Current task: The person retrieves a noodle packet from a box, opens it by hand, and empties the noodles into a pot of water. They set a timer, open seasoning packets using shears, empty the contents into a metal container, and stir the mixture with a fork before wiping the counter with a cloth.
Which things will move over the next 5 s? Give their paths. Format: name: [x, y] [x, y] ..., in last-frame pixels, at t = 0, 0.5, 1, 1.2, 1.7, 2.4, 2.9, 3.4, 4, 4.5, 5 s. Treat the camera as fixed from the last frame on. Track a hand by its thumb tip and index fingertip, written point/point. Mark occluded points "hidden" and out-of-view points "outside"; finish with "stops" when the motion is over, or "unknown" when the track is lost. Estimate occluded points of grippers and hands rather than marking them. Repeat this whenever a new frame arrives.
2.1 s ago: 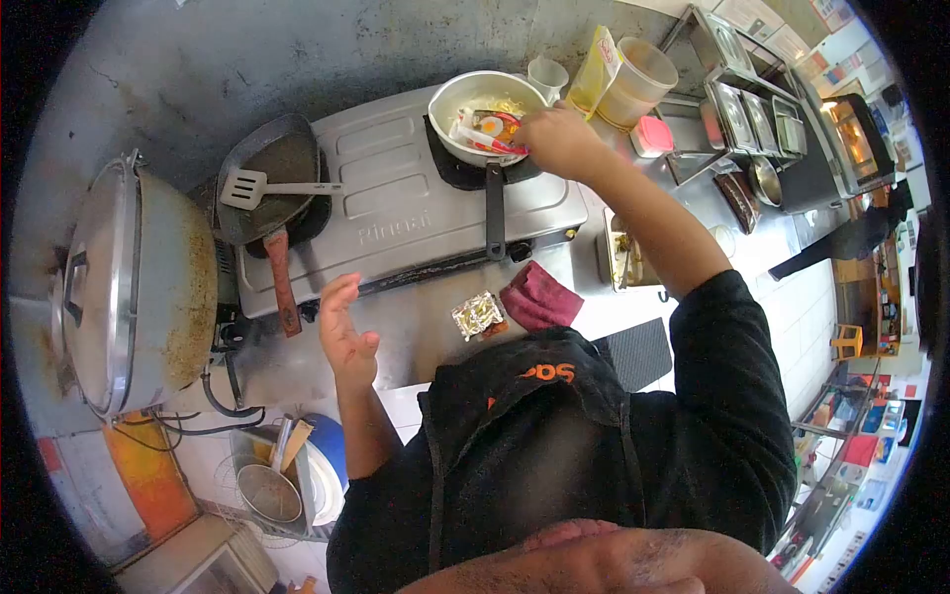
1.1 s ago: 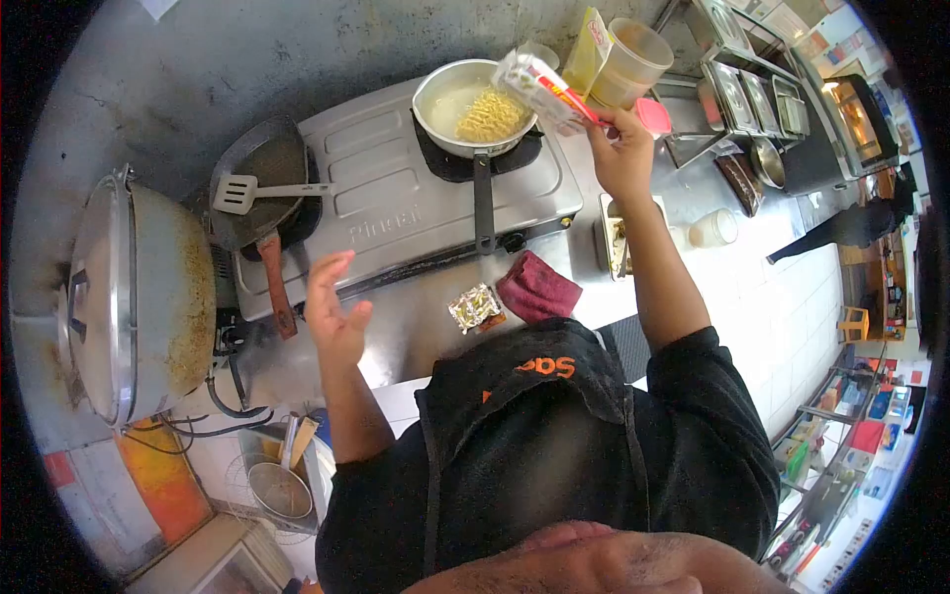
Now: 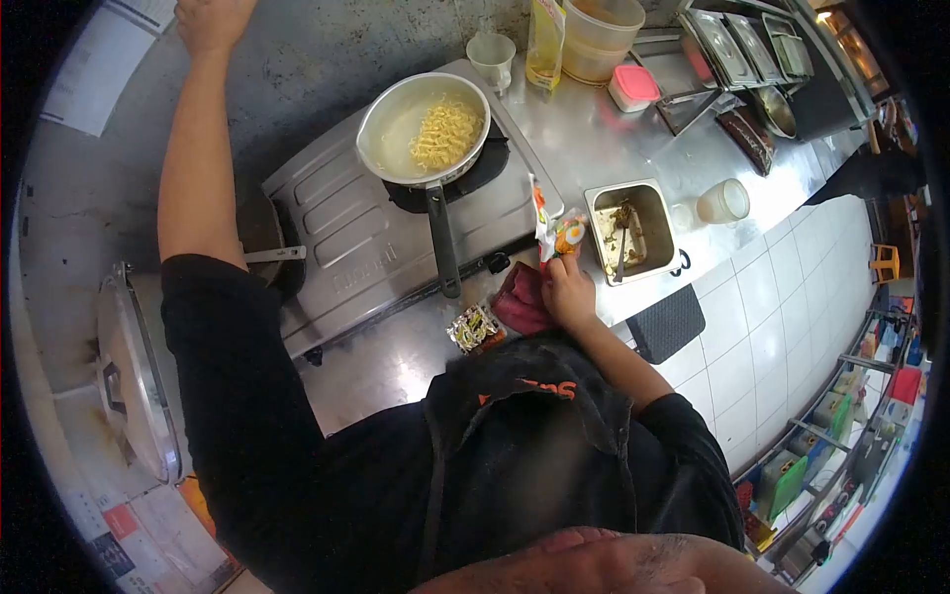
white digital timer: hidden outside outside [589, 124] [575, 152] [470, 105] outside outside hidden hidden hidden
metal fork: [622, 245] [622, 245] [622, 245] [622, 245] [622, 245] [622, 245] [622, 245] [622, 245] [619, 257] [657, 228] [637, 199]
clear sachet of orange and dark sauces: [491, 342] [491, 342] [491, 342] [491, 342] [491, 342] [491, 342] [491, 342] [491, 342] [492, 338] [484, 320] [462, 339]
left hand: outside outside outside [567, 172]/[602, 60] [554, 190]/[575, 84] [478, 139]/[447, 22] outside outside [487, 351]/[456, 321] [489, 344]/[475, 332] [472, 347]/[474, 351]
right hand: [548, 282]/[554, 271] [560, 307]/[568, 285] [593, 242]/[600, 211] [590, 187]/[581, 75] [528, 191]/[527, 118] [606, 242]/[620, 149] [711, 339]/[723, 336] [625, 363]/[634, 353] [642, 254]/[630, 249] [681, 238]/[676, 236] [660, 195]/[655, 178]

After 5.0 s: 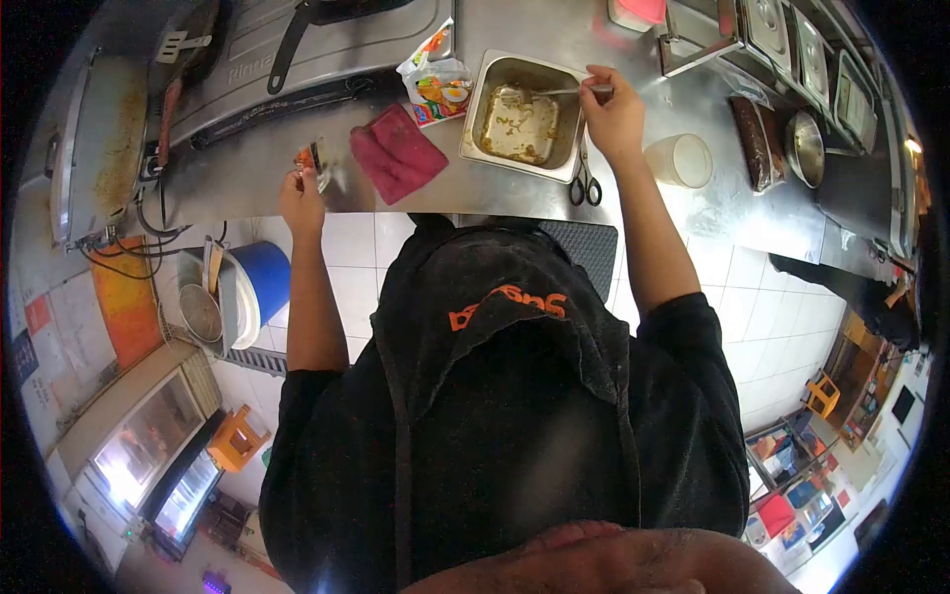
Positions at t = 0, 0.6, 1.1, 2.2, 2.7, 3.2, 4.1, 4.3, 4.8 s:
silver foil seasoning sachet: [318, 168] [438, 149] [457, 177] [466, 193] [486, 199] [698, 305] [482, 229] [439, 224] [437, 209]
clear sachet of orange and dark sauces: [307, 157] [435, 159] [467, 177] [586, 213] [634, 139] stops
left hand: [311, 169]/[314, 175] [405, 163]/[417, 150] [439, 185]/[445, 181] [473, 208]/[466, 193] [508, 228]/[495, 198] [466, 210]/[454, 173] [461, 235]/[457, 234] [420, 227]/[418, 226] [472, 269]/[481, 260]
right hand: [584, 92]/[588, 72] [478, 169]/[477, 148] [487, 175]/[492, 149] [604, 190]/[599, 186] [511, 207]/[517, 193] [714, 261]/[712, 258] [584, 190]/[591, 189] stops

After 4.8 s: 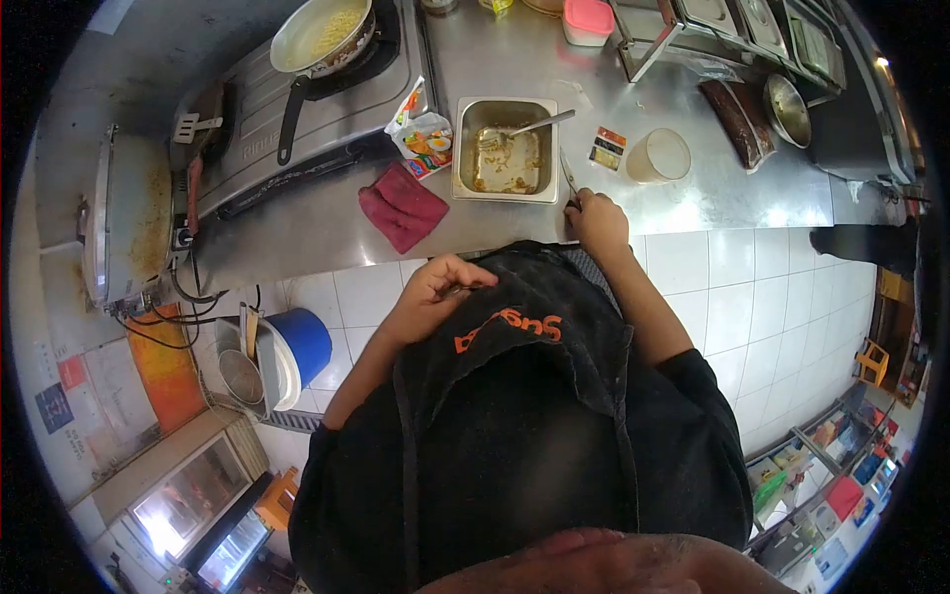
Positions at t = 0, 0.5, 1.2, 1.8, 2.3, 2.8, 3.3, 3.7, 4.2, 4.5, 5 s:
silver foil seasoning sachet: [433, 244] [428, 231] [518, 225] [528, 220] [534, 229] [535, 229] [542, 232] [543, 233] [473, 199] [475, 184] [406, 186]
black-handled scissors: [572, 187] [579, 196] [617, 270] [610, 247] [615, 236] [616, 225] [595, 221] [571, 223] [596, 209] [593, 213] [586, 221]
left hand: [470, 293]/[476, 282] [436, 233]/[443, 228] [509, 216]/[525, 207] [526, 220]/[541, 206] [533, 227]/[552, 213] [543, 239]/[567, 216] [537, 229]/[560, 211] [539, 233]/[554, 214] [462, 209]/[476, 189] [490, 223]/[503, 198] [411, 197]/[409, 181]
right hand: [572, 212]/[583, 203] [590, 219]/[594, 203] [635, 284]/[641, 199] [649, 244]/[641, 203] [643, 248]/[641, 206] [646, 232]/[640, 201] [623, 234]/[618, 201] [603, 243]/[597, 212] [603, 235]/[618, 219] [542, 205]/[540, 168] [467, 172]/[461, 170]

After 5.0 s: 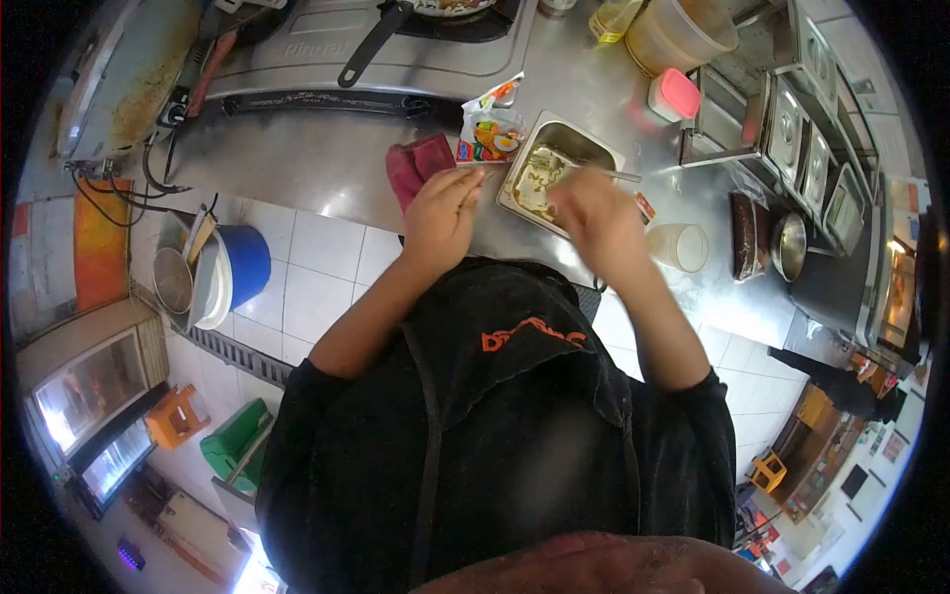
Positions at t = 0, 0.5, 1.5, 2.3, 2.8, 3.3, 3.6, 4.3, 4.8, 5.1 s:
silver foil seasoning sachet: [475, 178] [441, 205] [575, 201] [562, 201] [539, 200] [553, 184] [568, 192] [570, 200] stops
left hand: [477, 191]/[479, 174] [464, 201]/[454, 193] [555, 199]/[560, 173] [538, 179]/[538, 168] [505, 188]/[505, 175] [527, 189]/[526, 172] [553, 196]/[552, 188] [561, 203]/[561, 193] stops
right hand: [561, 206]/[556, 200] [532, 104]/[514, 86] [582, 205]/[582, 194] [572, 186]/[570, 181] [551, 185]/[553, 188] [572, 186]/[577, 182] [578, 204]/[588, 188] [591, 208]/[593, 203] [584, 214]/[586, 208] [581, 212]/[584, 210]

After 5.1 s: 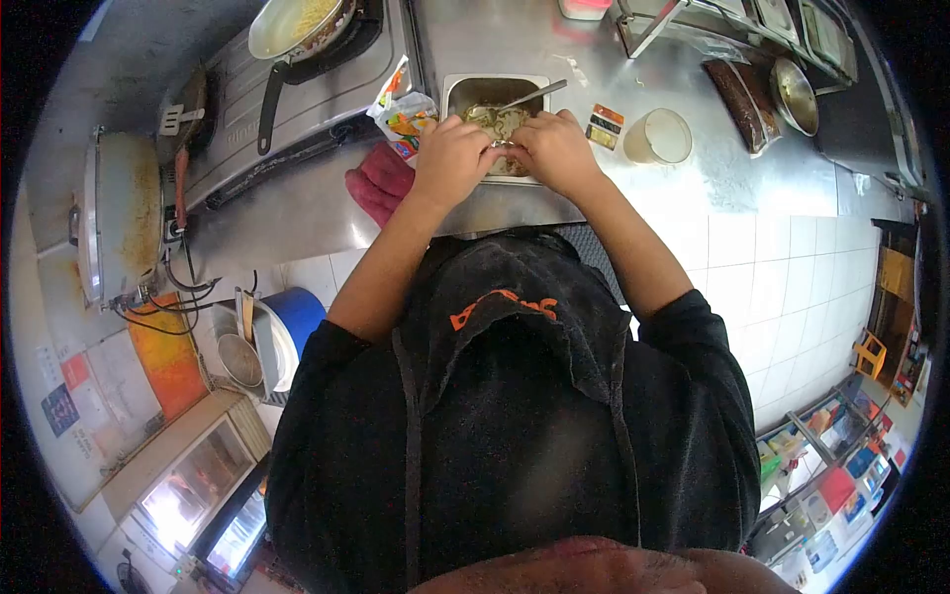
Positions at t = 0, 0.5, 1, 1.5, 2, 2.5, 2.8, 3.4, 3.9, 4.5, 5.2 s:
silver foil seasoning sachet: [502, 146] [497, 150] [497, 146] [494, 147] [491, 148] [494, 145] [492, 137] [520, 147] [501, 100] hidden hidden
left hand: [492, 153]/[487, 149] [486, 154]/[486, 150] [485, 149]/[485, 146] [478, 154]/[478, 148] [483, 155]/[481, 153] [489, 152]/[481, 148] [487, 148]/[476, 147] [516, 164]/[518, 136] [377, 134]/[373, 116] [382, 136]/[378, 134] [378, 142]/[373, 128]
right hand: [520, 151]/[523, 147] [519, 152]/[520, 144] [513, 150]/[515, 140] [517, 152]/[518, 144] [517, 149]/[516, 143] [518, 149]/[511, 139] [517, 136]/[510, 124] [519, 126]/[515, 112] [525, 99]/[526, 95] [397, 119]/[394, 116] [574, 126]/[588, 120]

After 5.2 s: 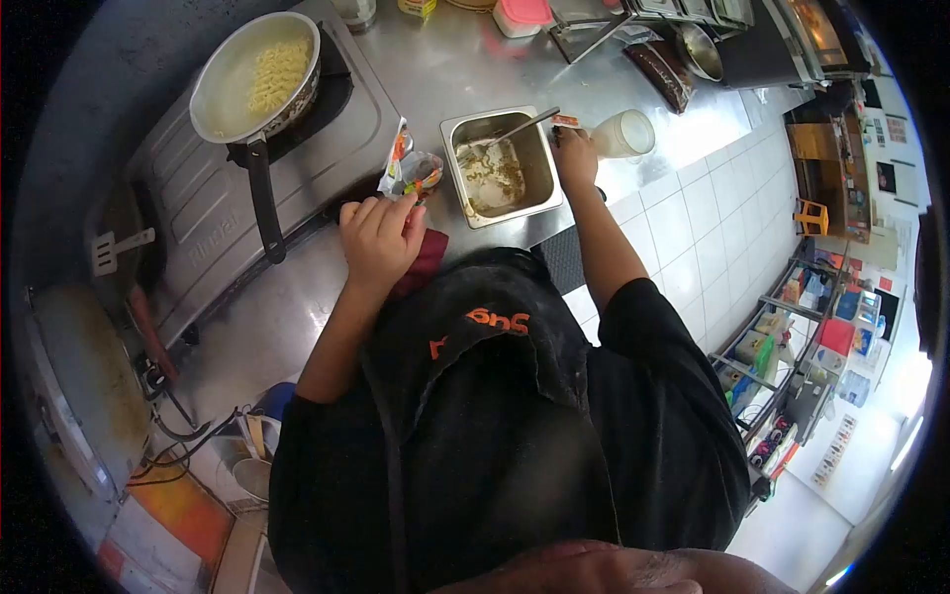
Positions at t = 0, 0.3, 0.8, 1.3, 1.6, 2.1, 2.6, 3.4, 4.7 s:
clear sachet of orange and dark sauces: [566, 128] [559, 132] [539, 213] [453, 197] [423, 177] [423, 177] [422, 174] [496, 194] [583, 223]
black-handled scissors: [600, 193] [600, 193] [600, 193] [576, 182] [577, 184] [577, 184] [612, 189] [645, 211] [672, 221]
left hand: [420, 210]/[415, 196] [415, 215]/[409, 205] [498, 245]/[491, 179] [455, 206]/[457, 205] [440, 193]/[432, 183] [442, 196]/[431, 182] [435, 199]/[429, 172] [522, 218]/[521, 190] [601, 246]/[612, 226]
right hand: [551, 141]/[560, 132] [566, 137]/[568, 136] [565, 208]/[560, 200] [584, 199]/[582, 186] [588, 204]/[584, 190] [583, 211]/[586, 189] [604, 215]/[606, 192] [667, 288]/[686, 201] [701, 248]/[723, 212]

